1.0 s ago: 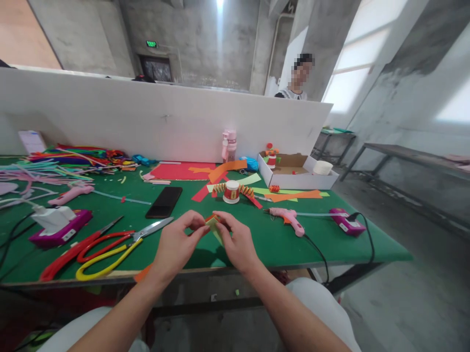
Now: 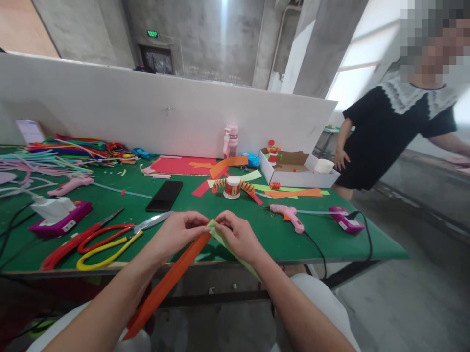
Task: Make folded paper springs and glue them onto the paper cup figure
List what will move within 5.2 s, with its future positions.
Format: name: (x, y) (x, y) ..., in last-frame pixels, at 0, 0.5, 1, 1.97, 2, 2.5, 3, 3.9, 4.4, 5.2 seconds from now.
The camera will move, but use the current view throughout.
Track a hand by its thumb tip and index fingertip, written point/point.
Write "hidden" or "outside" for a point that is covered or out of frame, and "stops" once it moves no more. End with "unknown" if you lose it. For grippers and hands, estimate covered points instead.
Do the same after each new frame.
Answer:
joined orange and green paper strips: (211, 227) (211, 231) (210, 237) (215, 226) (216, 225) (216, 232) (211, 242) (217, 230) (227, 213) (209, 214)
left hand: (212, 228)/(211, 227) (213, 231)/(208, 234) (218, 227)/(210, 234) (219, 227)/(214, 230) (219, 226)/(214, 229) (218, 228)/(213, 228) (238, 214)/(237, 218) (209, 225)/(209, 224) (208, 208)/(216, 207) (213, 209)/(209, 214)
right hand: (216, 224)/(214, 226) (213, 230)/(213, 232) (214, 234)/(215, 239) (212, 229)/(217, 236) (212, 229)/(217, 235) (209, 251)/(208, 235) (205, 255)/(207, 238) (215, 242)/(214, 243) (225, 213)/(228, 219) (204, 216)/(203, 220)

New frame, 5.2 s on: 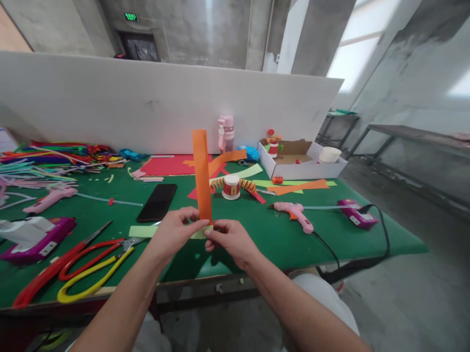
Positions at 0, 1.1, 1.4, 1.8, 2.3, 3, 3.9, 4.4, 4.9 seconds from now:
joined orange and green paper strips: (206, 224) (213, 229) (217, 228) (221, 220) (214, 216) (209, 226) (203, 223) (210, 228) (219, 226)
left hand: (210, 219)/(207, 223) (209, 225)/(215, 226) (208, 227)/(220, 228) (202, 224)/(218, 221) (214, 221)/(213, 218) (200, 228)/(196, 241) (202, 223)/(201, 223) (204, 225)/(211, 225) (201, 227)/(217, 219)
right hand: (200, 230)/(200, 232) (211, 222)/(209, 232) (216, 223)/(213, 230) (219, 215)/(217, 219) (215, 216)/(211, 212) (209, 221)/(209, 226) (202, 226)/(202, 226) (210, 219)/(211, 228) (219, 217)/(221, 219)

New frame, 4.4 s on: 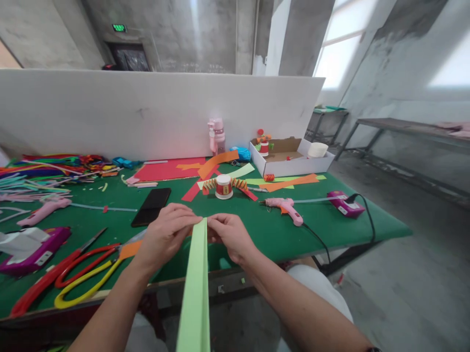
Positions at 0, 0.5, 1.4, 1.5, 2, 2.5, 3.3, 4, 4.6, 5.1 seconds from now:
joined orange and green paper strips: (201, 225) (210, 222) (196, 222) (195, 222) (195, 224) (197, 230) (210, 218) (233, 321) (227, 332) (229, 324)
left hand: (195, 223)/(203, 222) (193, 224)/(208, 216) (198, 224)/(196, 226) (196, 225)/(194, 227) (194, 222)/(193, 225) (193, 223)/(197, 223) (182, 232)/(194, 220) outside/(236, 322) (226, 341)/(222, 340) (227, 329)/(223, 328)
right hand: (200, 216)/(202, 225) (208, 213)/(212, 216) (198, 222)/(199, 225) (197, 223)/(198, 226) (195, 223)/(195, 225) (198, 222)/(200, 226) (211, 216)/(213, 215) (239, 327)/(235, 311) (230, 343)/(227, 326) (229, 340)/(228, 322)

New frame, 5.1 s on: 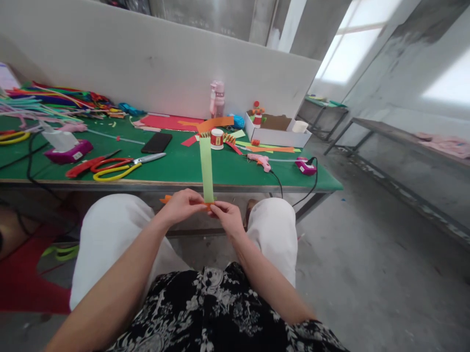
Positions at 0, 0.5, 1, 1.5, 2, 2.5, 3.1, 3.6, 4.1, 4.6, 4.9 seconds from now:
joined orange and green paper strips: (209, 203) (209, 204) (207, 204) (209, 209) (214, 208) (205, 185) (195, 179) (208, 187) (211, 195) (196, 177) (209, 182)
left hand: (208, 205)/(205, 209) (207, 206)/(202, 211) (207, 201)/(205, 202) (207, 202)/(211, 205) (208, 206)/(216, 205) (206, 185)/(204, 185) (199, 178)/(190, 182) (212, 188)/(206, 189) (212, 195)/(210, 195) (193, 175)/(189, 178) (208, 182)/(203, 182)
right hand: (209, 205)/(209, 203) (209, 204)/(209, 205) (207, 204)/(206, 206) (211, 201)/(210, 208) (215, 198)/(213, 205) (210, 184)/(207, 183) (226, 178)/(225, 179) (209, 188)/(209, 186) (209, 195)/(210, 195) (210, 185)/(211, 191) (211, 183)/(212, 184)

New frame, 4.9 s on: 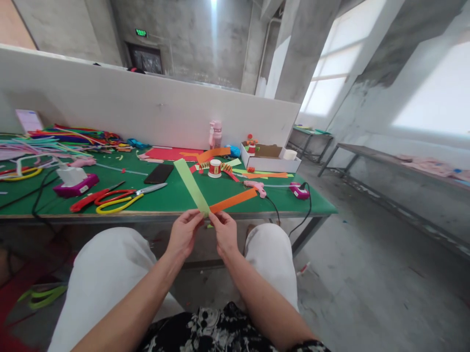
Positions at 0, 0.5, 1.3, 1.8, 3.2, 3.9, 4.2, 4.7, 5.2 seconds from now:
left hand: (206, 212)/(200, 211) (206, 212)/(200, 215) (201, 219)/(199, 218) (201, 221)/(201, 217) (213, 217)/(212, 216) (206, 214)/(202, 215) stops
right hand: (208, 212)/(209, 213) (216, 208)/(216, 211) (207, 213)/(209, 216) (206, 214)/(208, 216) (214, 212)/(215, 214) (207, 216)/(208, 219) (205, 217)/(205, 218) (202, 221)/(204, 224) (204, 219)/(204, 219)

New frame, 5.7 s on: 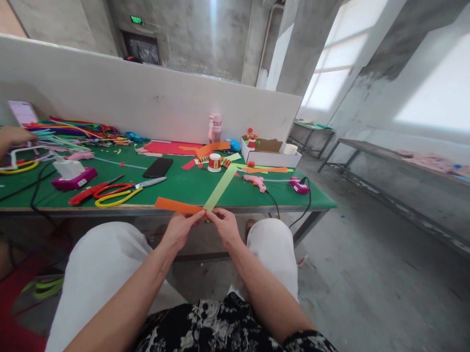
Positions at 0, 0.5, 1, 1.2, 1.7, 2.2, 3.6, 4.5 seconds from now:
joined orange and green paper strips: (207, 209) (209, 211) (209, 211) (204, 210) (205, 216) (202, 217) (200, 216) (208, 208)
left hand: (206, 210)/(202, 210) (207, 210)/(203, 210) (207, 210)/(205, 210) (204, 208)/(202, 208) (205, 213)/(202, 213) (208, 213)/(204, 216) (197, 217)/(201, 216) (210, 208)/(206, 210)
right hand: (205, 211)/(207, 215) (205, 211)/(206, 214) (207, 209)/(208, 216) (213, 203)/(207, 212) (205, 211)/(204, 216) (204, 212)/(205, 216) (202, 215)/(201, 216) (209, 209)/(211, 209)

